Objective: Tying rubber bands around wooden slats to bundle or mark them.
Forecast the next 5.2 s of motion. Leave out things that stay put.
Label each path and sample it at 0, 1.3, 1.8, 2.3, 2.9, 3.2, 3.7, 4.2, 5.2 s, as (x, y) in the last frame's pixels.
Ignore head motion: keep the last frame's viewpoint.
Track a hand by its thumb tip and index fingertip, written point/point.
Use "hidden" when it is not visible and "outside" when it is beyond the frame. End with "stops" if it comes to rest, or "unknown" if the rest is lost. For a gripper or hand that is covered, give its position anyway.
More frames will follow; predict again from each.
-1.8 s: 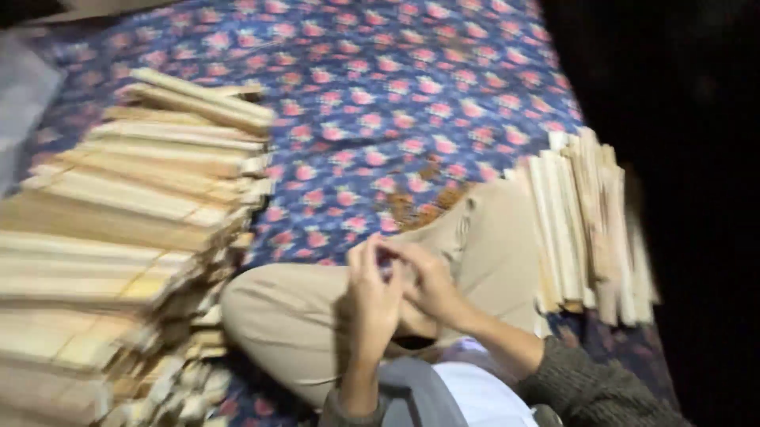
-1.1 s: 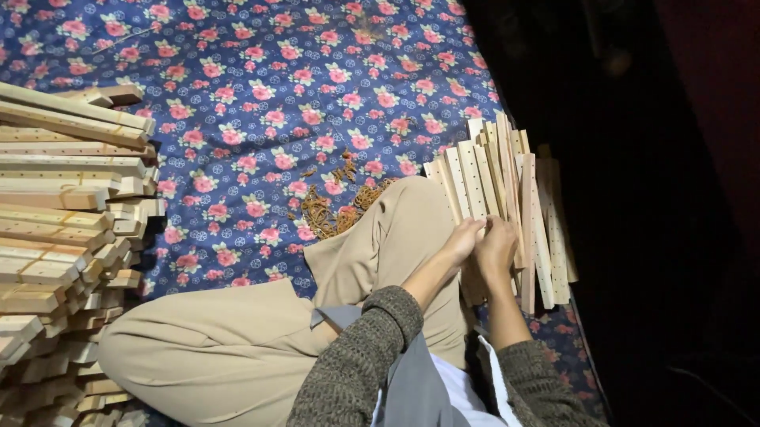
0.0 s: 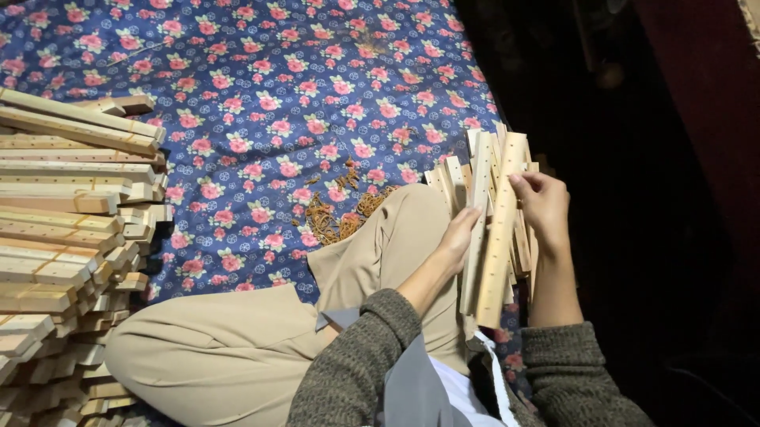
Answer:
yellowish drilled wooden slat bundle: (496, 225) (235, 341) (237, 338) (239, 344) (242, 352) (246, 351) (251, 348) (253, 347) (249, 364)
left hand: (477, 209)/(482, 208) (275, 311)/(255, 288) (274, 310)/(258, 289) (267, 298)/(277, 313) (285, 310)/(253, 297) (291, 308)/(259, 295) (289, 302)/(261, 295) (288, 302)/(263, 295) (292, 290)/(283, 299)
right hand: (511, 177)/(516, 175) (293, 257)/(295, 236) (296, 255)/(299, 238) (296, 266)/(290, 241) (307, 263)/(289, 236) (293, 264)/(287, 238) (291, 263)/(284, 238) (297, 263)/(290, 240) (311, 263)/(299, 250)

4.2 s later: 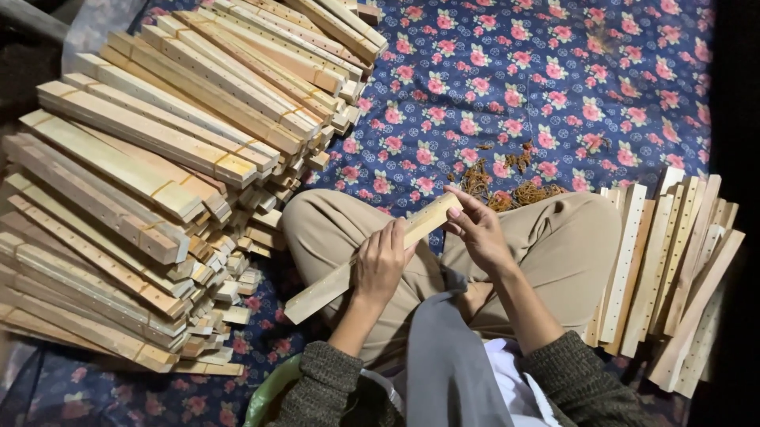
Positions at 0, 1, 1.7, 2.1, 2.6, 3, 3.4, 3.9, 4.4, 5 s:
yellowish drilled wooden slat bundle: (373, 259) (364, 270) (357, 265) (358, 265) (365, 264) (364, 252) (403, 270) (375, 257) (425, 150) (464, 150)
orange rubber band: hidden hidden (490, 175) (489, 199) (457, 213) (429, 227) (461, 219) (494, 232) (474, 223) (466, 252)
left hand: (414, 238)/(399, 220) (431, 229)/(413, 233) (424, 227)/(407, 231) (426, 225)/(409, 232) (442, 243)/(431, 246) (415, 195)/(409, 199) (455, 235)/(446, 226) (468, 262)/(460, 241) (454, 203)/(401, 173) (463, 226)/(459, 181)
right hand: (449, 208)/(447, 185) (454, 215)/(444, 198) (482, 176)/(487, 161) (463, 202)/(462, 178) (445, 236)/(454, 200) (435, 270)/(438, 277) (489, 240)/(497, 199) (474, 266)/(477, 224) (483, 222)/(483, 212) (453, 250)/(451, 250)

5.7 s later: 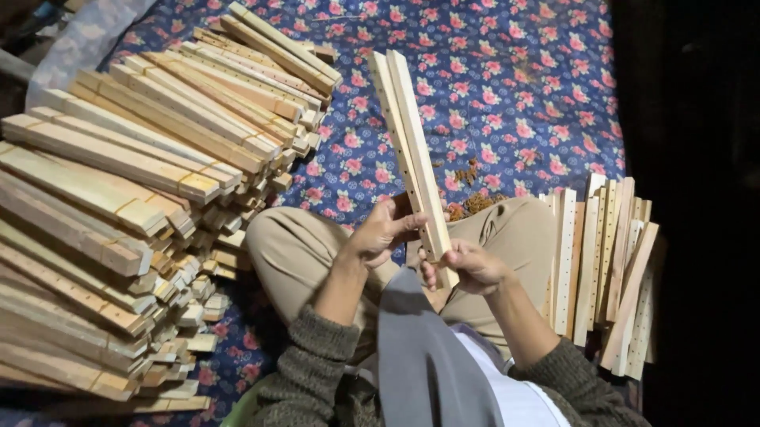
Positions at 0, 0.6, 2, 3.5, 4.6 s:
yellowish drilled wooden slat bundle: (413, 168) (424, 160) (367, 279) (373, 259) (366, 221)
orange rubber band: (437, 261) (436, 264) (304, 316) hidden (301, 166)
orange rubber band: hidden hidden hidden (427, 241) (434, 284)
left hand: (430, 218)/(431, 198) (441, 226)/(426, 201) (416, 246)/(404, 261) (395, 223)/(398, 241) (445, 269)/(433, 244)
right hand: (444, 250)/(428, 260) (438, 264)/(425, 251) (464, 202)/(461, 197) (453, 313)/(455, 326) (440, 287)/(434, 265)

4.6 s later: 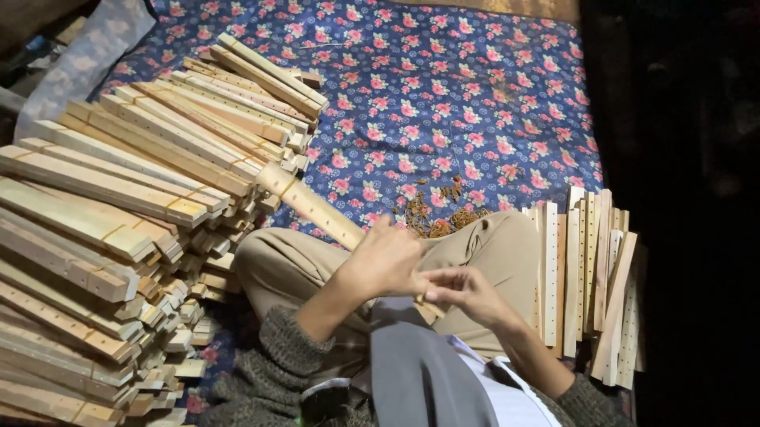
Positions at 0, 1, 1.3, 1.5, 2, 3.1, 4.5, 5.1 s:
yellowish drilled wooden slat bundle: (350, 237) (406, 175) (405, 167) (399, 172) (405, 183) (399, 203) (93, 203) (93, 203)
orange rubber band: (285, 186) (381, 85) (386, 86) (370, 84) (380, 106) (368, 126) hidden hidden
orange rubber band: (420, 297) (429, 267) (433, 260) (434, 270) (436, 278) hidden hidden hidden
left hand: (428, 281)/(417, 257) (433, 241)/(419, 220) (443, 245)/(416, 220) (446, 230)/(421, 214) (444, 242)/(427, 229) (417, 270)/(406, 246) (319, 263)/(317, 277) (480, 286)/(476, 285)
right hand: (426, 299)/(420, 278) (436, 258)/(441, 250) (423, 280)/(431, 246) (430, 270)/(419, 266) (418, 291)/(420, 278) (423, 291)/(422, 249) (279, 244)/(264, 224) (546, 270)/(549, 258)

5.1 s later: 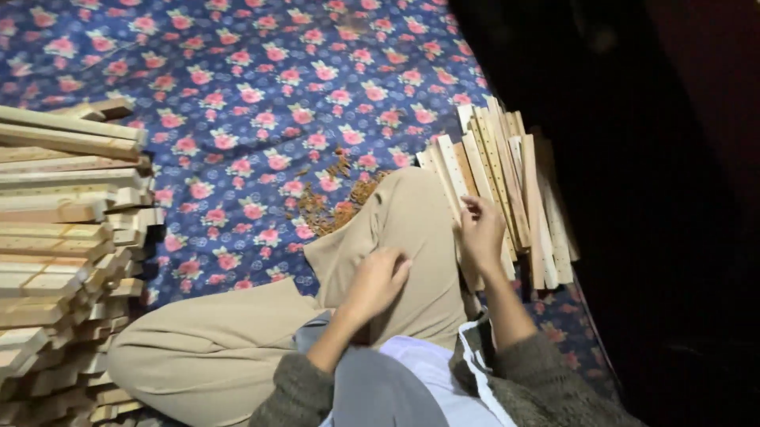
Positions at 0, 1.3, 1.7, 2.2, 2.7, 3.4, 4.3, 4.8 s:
whitish drilled wooden slat bundle: (451, 190) (434, 204) (328, 220) (258, 324) (264, 322) (267, 321) (268, 319) (265, 325)
left hand: (409, 266)/(406, 264) (429, 208)/(418, 191) (334, 267)/(327, 221) (293, 287)/(270, 271) (293, 288)/(271, 277) (295, 294)/(274, 282) (298, 291)/(281, 281) (310, 250)/(301, 258)
right hand: (466, 214)/(464, 200) (436, 185)/(453, 166) (354, 172)/(377, 125) (284, 260)/(302, 213) (310, 236)/(307, 218) (312, 235)/(308, 218) (316, 238)/(311, 219) (315, 240)/(311, 222)

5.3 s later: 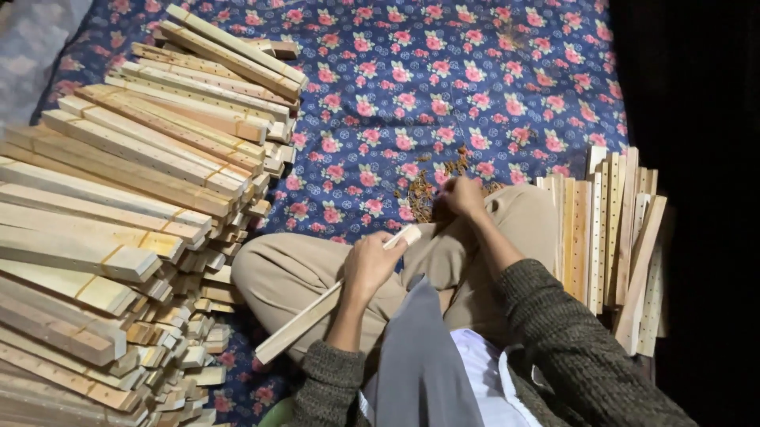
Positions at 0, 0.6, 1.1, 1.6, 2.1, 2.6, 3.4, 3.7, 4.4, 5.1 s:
orange rubber band: hidden hidden hidden hidden hidden hidden hidden hidden (407, 204) (436, 235)
left hand: (408, 243)/(399, 249) (403, 246)/(395, 251) (399, 247)/(391, 252) (399, 247)/(392, 253) (399, 248)/(390, 253) (400, 248)/(390, 253) (400, 250)/(392, 252) (400, 251)/(392, 253) (394, 249)/(388, 249) (398, 265)/(395, 260)
right hand: (442, 196)/(442, 191) (442, 176)/(448, 169) (511, 134)/(521, 125) (421, 217)/(430, 211) (433, 189)/(434, 182) (422, 194)/(428, 195) (436, 194)/(430, 187) (432, 202)/(430, 197) (399, 211)/(408, 212) (432, 227)/(424, 210)

